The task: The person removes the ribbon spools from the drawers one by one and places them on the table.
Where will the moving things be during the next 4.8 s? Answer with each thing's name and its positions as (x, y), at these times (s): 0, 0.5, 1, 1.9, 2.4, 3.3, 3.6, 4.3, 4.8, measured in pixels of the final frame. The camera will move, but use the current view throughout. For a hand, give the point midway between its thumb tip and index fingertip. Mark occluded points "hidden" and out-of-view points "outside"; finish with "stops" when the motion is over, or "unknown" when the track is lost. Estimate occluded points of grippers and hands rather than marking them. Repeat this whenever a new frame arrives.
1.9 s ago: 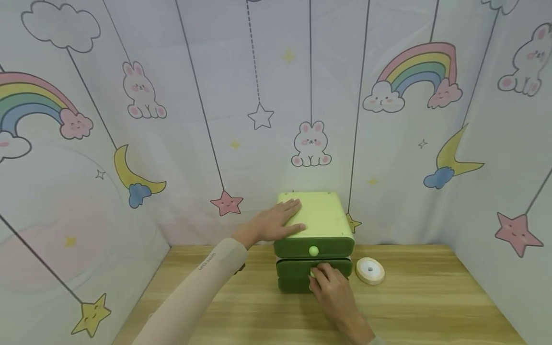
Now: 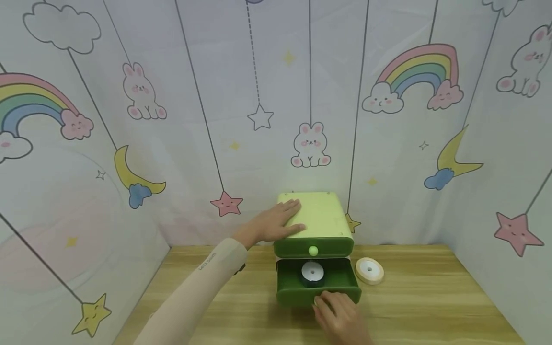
green middle drawer with round knob: (317, 283) (319, 287) (319, 291) (318, 297) stops
right hand: (310, 299) (311, 310) (311, 317) (310, 329) (309, 333) (309, 319) (310, 310) (316, 288) (310, 282)

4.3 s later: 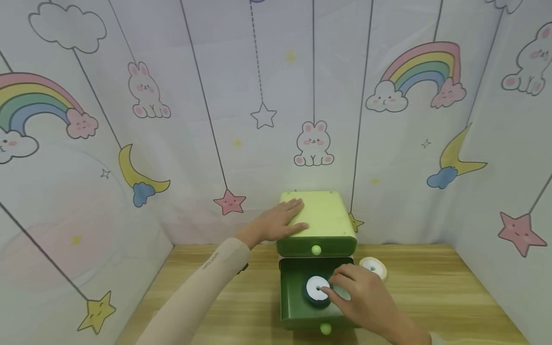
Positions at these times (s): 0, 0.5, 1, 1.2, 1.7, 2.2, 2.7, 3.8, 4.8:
dark green ribbon spool: (317, 290) (317, 290) (317, 290) (318, 289) (317, 290) (315, 292) (316, 291) (317, 288) (327, 283)
right hand: (319, 286) (313, 280) (308, 282) (307, 286) (306, 292) (305, 293) (305, 295) (304, 290) (313, 283)

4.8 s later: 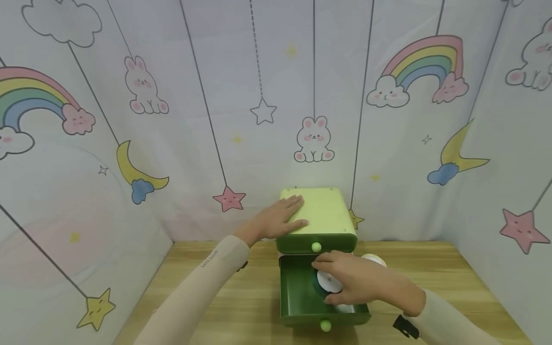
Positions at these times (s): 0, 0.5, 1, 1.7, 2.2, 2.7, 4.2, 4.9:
dark green ribbon spool: (329, 281) (345, 274) (366, 273) (391, 269) (402, 264) stops
right hand: (313, 280) (328, 273) (347, 271) (373, 266) (386, 262) stops

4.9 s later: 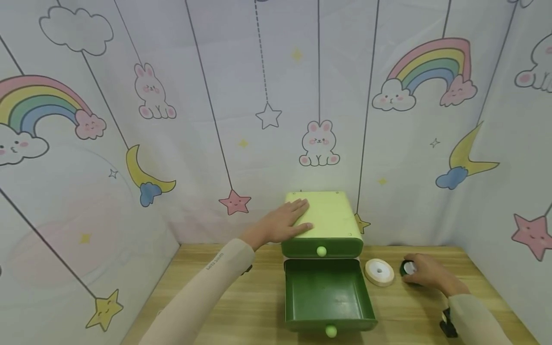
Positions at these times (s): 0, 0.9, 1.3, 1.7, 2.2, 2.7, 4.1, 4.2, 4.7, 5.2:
right hand: (397, 267) (394, 264) (387, 261) (378, 266) (361, 272) (345, 284) (321, 328) (321, 332) (319, 335) (319, 336)

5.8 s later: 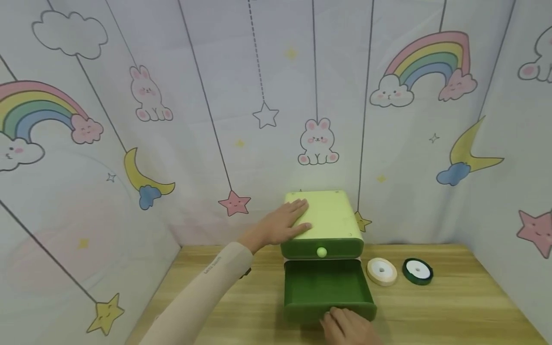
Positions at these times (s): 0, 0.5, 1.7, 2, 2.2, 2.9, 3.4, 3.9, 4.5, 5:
green middle drawer with round knob: (328, 290) (326, 286) (324, 275) (324, 273) (324, 271) (323, 267) stops
right hand: (317, 319) (316, 305) (313, 282) (313, 278) (312, 275) (313, 272) (313, 272) (312, 271) (314, 272) (318, 287)

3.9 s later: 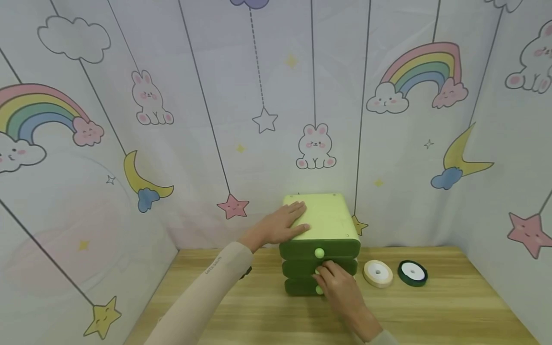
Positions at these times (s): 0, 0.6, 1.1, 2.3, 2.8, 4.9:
right hand: (310, 273) (311, 274) (316, 289) stops

